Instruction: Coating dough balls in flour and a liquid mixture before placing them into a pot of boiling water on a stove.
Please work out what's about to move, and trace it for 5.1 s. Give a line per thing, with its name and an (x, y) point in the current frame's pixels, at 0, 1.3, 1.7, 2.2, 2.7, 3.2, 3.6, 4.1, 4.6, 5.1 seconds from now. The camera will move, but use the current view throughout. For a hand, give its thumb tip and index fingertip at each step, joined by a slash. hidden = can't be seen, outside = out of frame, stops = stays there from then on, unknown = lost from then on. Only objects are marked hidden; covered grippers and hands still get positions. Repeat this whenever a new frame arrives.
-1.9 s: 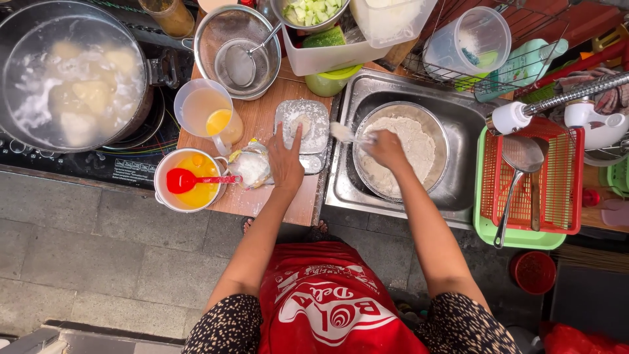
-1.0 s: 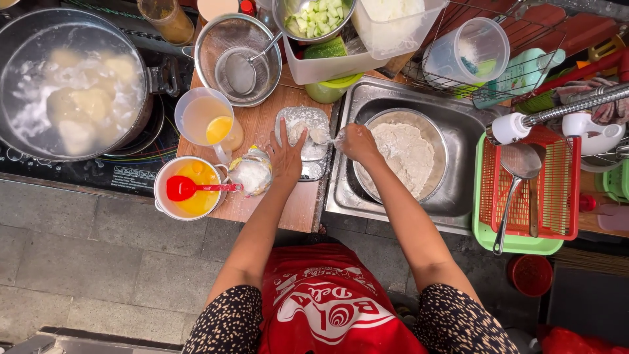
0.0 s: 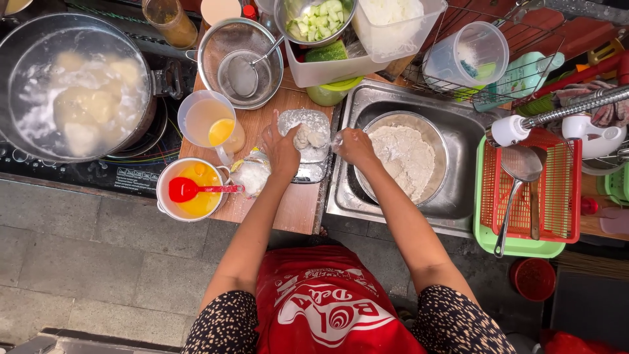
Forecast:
small metal spoon: (327, 142) (324, 137) (324, 140) (324, 149) (318, 146) (323, 142) (333, 132) (390, 171) (379, 179) (379, 180)
left hand: (289, 144)/(300, 128) (294, 157)/(316, 131) (293, 152)/(311, 130) (293, 151)/(303, 125) (291, 154)/(301, 134) (288, 152)/(298, 133) (295, 152)/(314, 137) (291, 150)/(296, 133) stops
right hand: (335, 147)/(336, 146) (329, 142)/(332, 144) (331, 148)/(334, 148) (339, 156)/(340, 155) (328, 153)/(330, 155) (337, 145)/(339, 145) (347, 138)/(345, 138) (395, 183)/(395, 179) (385, 189)/(384, 188) (386, 189)/(384, 191)

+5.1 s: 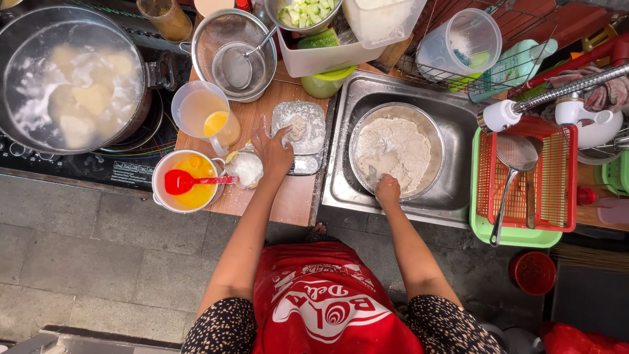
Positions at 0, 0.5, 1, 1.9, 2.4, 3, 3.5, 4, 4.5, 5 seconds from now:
small metal spoon: (375, 174) (373, 153) (319, 129) (319, 138) (322, 131) (323, 124) (351, 128) (381, 177) (385, 185) (387, 184)
left hand: (286, 145)/(291, 129) (282, 144)/(287, 123) (288, 153)/(303, 129) (289, 148)/(300, 125) (284, 142)/(296, 113) (283, 148)/(304, 122) (278, 144)/(291, 122) stops
right hand: (383, 183)/(381, 185) (377, 162)/(377, 164) (322, 137)/(326, 134) (329, 142)/(332, 142) (334, 135)/(335, 136) (336, 128)/(335, 128) (358, 140)/(359, 139) (391, 184)/(390, 187) (398, 184)/(396, 187) (400, 184)/(401, 186)

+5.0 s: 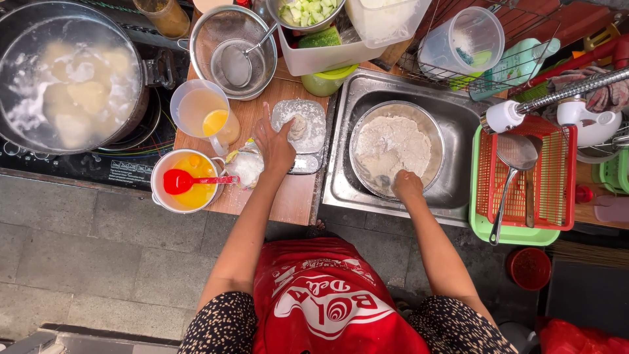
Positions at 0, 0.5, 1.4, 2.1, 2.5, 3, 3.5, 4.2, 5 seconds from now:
small metal spoon: (387, 182) (374, 163) (319, 131) (320, 135) (319, 136) (330, 127) (331, 133) (318, 130) (326, 129)
left hand: (283, 141)/(295, 122) (281, 141)/(293, 118) (287, 143)/(302, 122) (287, 143)/(297, 125) (288, 137)/(296, 123) (293, 142)/(315, 121) (279, 145)/(290, 120) (288, 144)/(294, 121) (294, 143)/(313, 115)
right hand: (400, 182)/(401, 184) (382, 170)/(387, 170) (334, 136)/(334, 138) (335, 142)/(336, 144) (332, 141)/(333, 142) (344, 130)/(343, 133) (338, 143)/(337, 141) (328, 138)/(328, 140) (331, 133)/(331, 133)

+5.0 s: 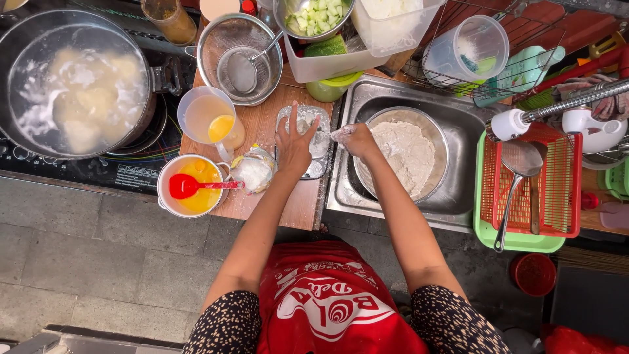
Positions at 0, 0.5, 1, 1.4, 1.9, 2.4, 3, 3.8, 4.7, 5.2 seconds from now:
small metal spoon: (331, 135) (345, 127) (404, 180) (402, 192) (399, 207) stops
left hand: (299, 148)/(318, 121) (301, 152)/(322, 136) (283, 143)/(285, 132) (259, 150)/(264, 138) (223, 151)/(230, 137) (175, 151)/(182, 137) (182, 145)/(190, 132) (206, 140)/(212, 127) stops
right hand: (335, 138)/(336, 138) (360, 135)/(359, 137) (411, 186)/(413, 188) (387, 183)/(390, 177) (255, 175)/(256, 174) (263, 171)/(264, 172) (267, 171)/(270, 170) (296, 131)/(300, 124) (289, 122)/(292, 101) (298, 137)/(304, 119)

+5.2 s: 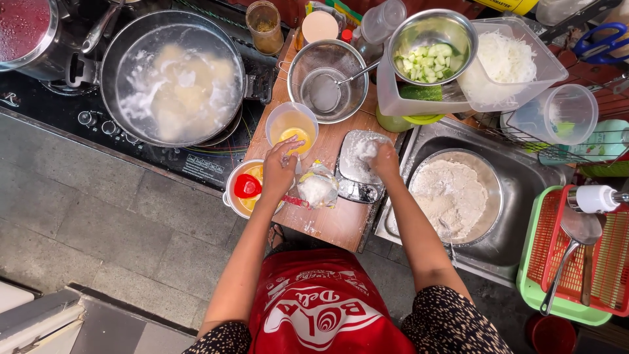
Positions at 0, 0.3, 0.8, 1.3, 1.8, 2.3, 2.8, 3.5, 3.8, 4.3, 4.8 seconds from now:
floury dough ball: (367, 150) (364, 153) (367, 154) (366, 152) (372, 163) (367, 151) (366, 159) (366, 152) (363, 155) (425, 172) (461, 199)
left hand: (293, 155)/(302, 144) (296, 155)/(303, 144) (298, 154)/(306, 143) (296, 156)/(304, 145) (299, 157)/(307, 145) (298, 158)/(306, 146) (299, 160)/(306, 148) (298, 161)/(305, 149) (302, 160)/(309, 150) (328, 160)/(340, 149) (377, 173)/(391, 165)
right hand: (365, 161)/(373, 145) (356, 156)/(361, 135) (363, 165)/(364, 147) (365, 161)/(365, 137) (374, 182)/(369, 157) (367, 160)/(374, 147) (365, 175)/(361, 158) (369, 162)/(376, 144) (355, 164)/(360, 142) (447, 164)/(434, 150) (487, 206)/(467, 185)

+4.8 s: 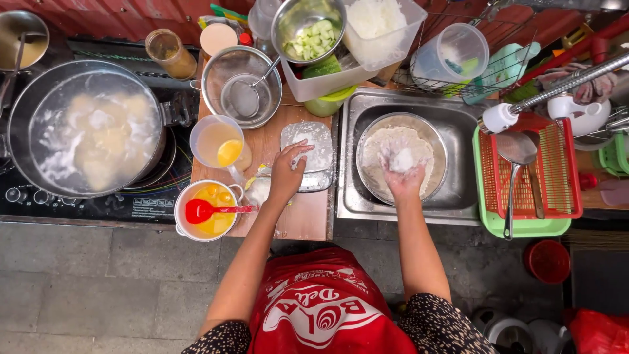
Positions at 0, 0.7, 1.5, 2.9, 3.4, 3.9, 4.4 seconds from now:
floury dough ball: (402, 160) (406, 159) (400, 162) (398, 153) (392, 159) (384, 162) (381, 166)
left hand: (303, 159)/(313, 148) (322, 160)/(331, 150) (336, 161)/(344, 149) (356, 148)/(366, 156) (355, 150)/(361, 153) (356, 146)/(357, 147) (354, 146)/(354, 148)
right hand: (426, 159)/(403, 145) (429, 153)/(410, 145) (415, 152)/(402, 147) (422, 144)/(400, 136) (402, 146)/(393, 147) (394, 148)/(381, 149) (389, 151)/(379, 153)

